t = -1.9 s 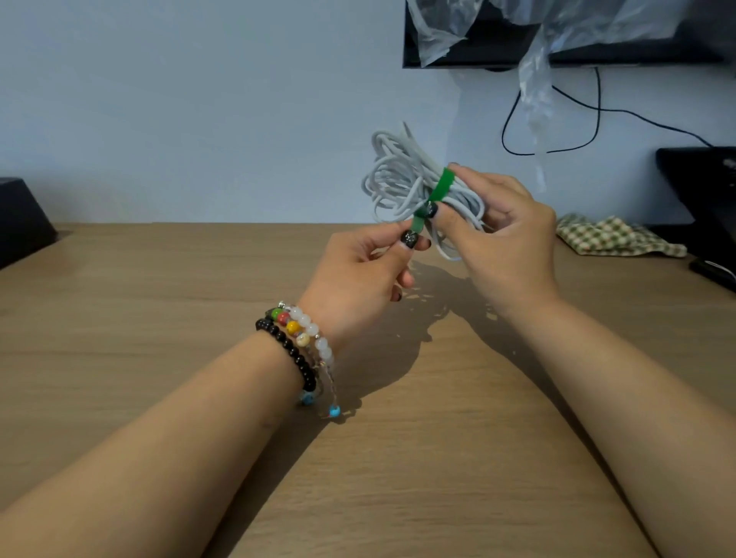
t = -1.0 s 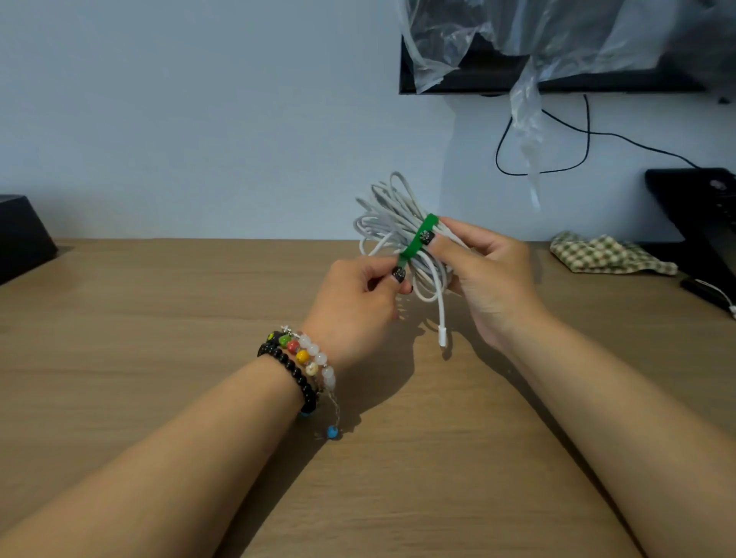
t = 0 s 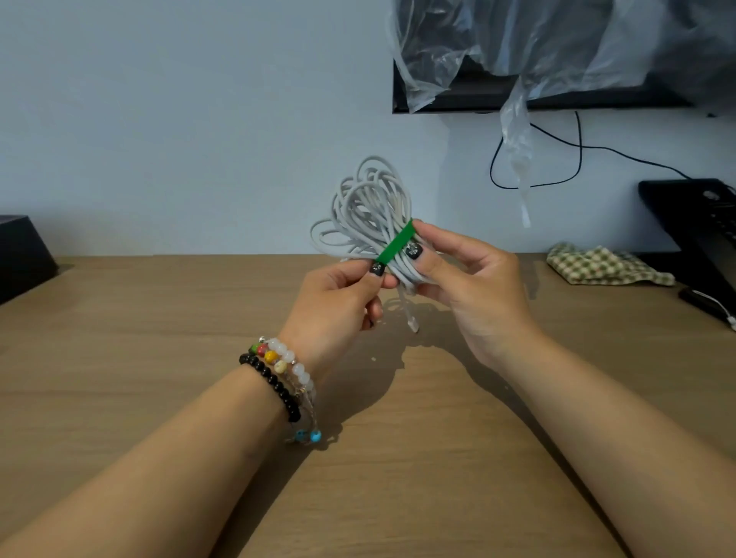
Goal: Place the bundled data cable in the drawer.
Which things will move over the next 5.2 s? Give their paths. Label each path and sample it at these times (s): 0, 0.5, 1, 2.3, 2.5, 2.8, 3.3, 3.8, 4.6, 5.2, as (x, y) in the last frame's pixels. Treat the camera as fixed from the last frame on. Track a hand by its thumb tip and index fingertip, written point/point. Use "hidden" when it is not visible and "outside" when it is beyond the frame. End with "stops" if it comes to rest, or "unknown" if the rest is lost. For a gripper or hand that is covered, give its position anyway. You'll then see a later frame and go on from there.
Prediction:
white cable bundle with green strap: (379, 227) (388, 230) (386, 230) (359, 253) (369, 257) (375, 254) (374, 238) (318, 207) outside outside
left hand: (375, 276)/(398, 283) (375, 267)/(394, 269) (374, 270)/(389, 277) (365, 270)/(370, 267) (366, 264)/(382, 263) (361, 285)/(374, 267) (354, 283)/(362, 275) (312, 269)/(334, 271) outside outside
right hand: (412, 255)/(415, 223) (419, 261)/(421, 224) (417, 263)/(414, 231) (358, 292)/(357, 286) (364, 293)/(362, 290) (370, 308)/(373, 298) (372, 296)/(379, 290) (346, 268)/(328, 275) (35, 135)/(65, 140) outside

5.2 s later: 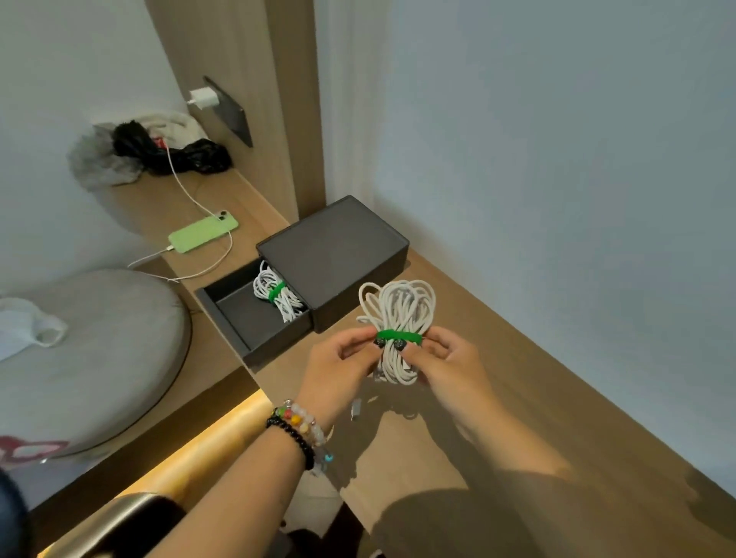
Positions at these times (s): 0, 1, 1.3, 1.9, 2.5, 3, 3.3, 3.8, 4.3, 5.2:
white cable bundle with green strap: (398, 327) (231, 268) (235, 274) (222, 271) (226, 285) (226, 282) (247, 272) (247, 272) hidden hidden
dark gray box drawer: (255, 315) (255, 315) (255, 315) (255, 315) (255, 315) (257, 317) (268, 310) (282, 302) (295, 290) (301, 288)
left hand: (377, 349)/(383, 329) (220, 270)/(224, 264) (230, 284)/(232, 263) (220, 297)/(252, 279) (216, 313)/(250, 290) (211, 322)/(254, 286) (226, 310)/(269, 280) (241, 301)/(290, 275) (272, 285)/(300, 257) (277, 274)/(293, 265)
right hand: (401, 347)/(402, 328) (258, 295)/(265, 276) (254, 306)/(263, 289) (240, 309)/(251, 297) (244, 325)/(256, 303) (225, 335)/(250, 300) (244, 325)/(265, 292) (262, 317)/(284, 292) (288, 297)/(303, 278) (305, 294)/(306, 281)

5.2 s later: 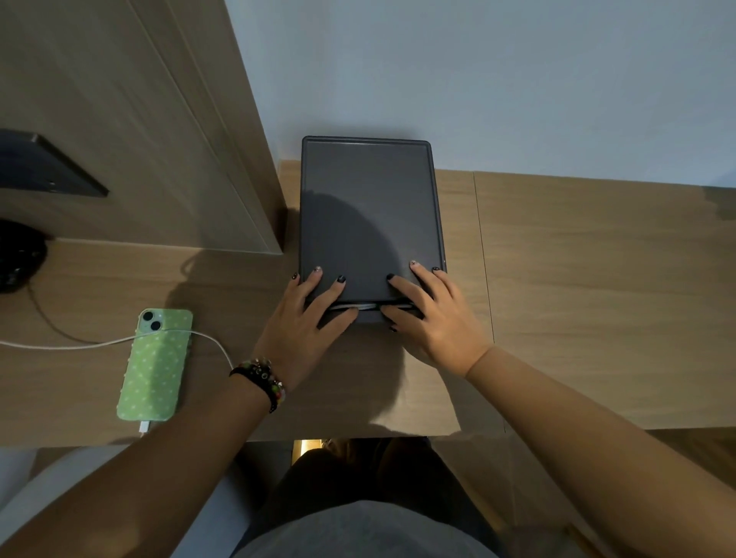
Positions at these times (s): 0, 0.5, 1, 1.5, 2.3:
left hand: (322, 321)/(346, 300) (331, 318)/(349, 300) (334, 318)/(339, 306) (335, 308)/(332, 276) (315, 308)/(327, 272)
right hand: (400, 318)/(388, 305) (405, 316)/(404, 294) (406, 320)/(400, 296) (407, 300)/(401, 289) (420, 307)/(411, 292)

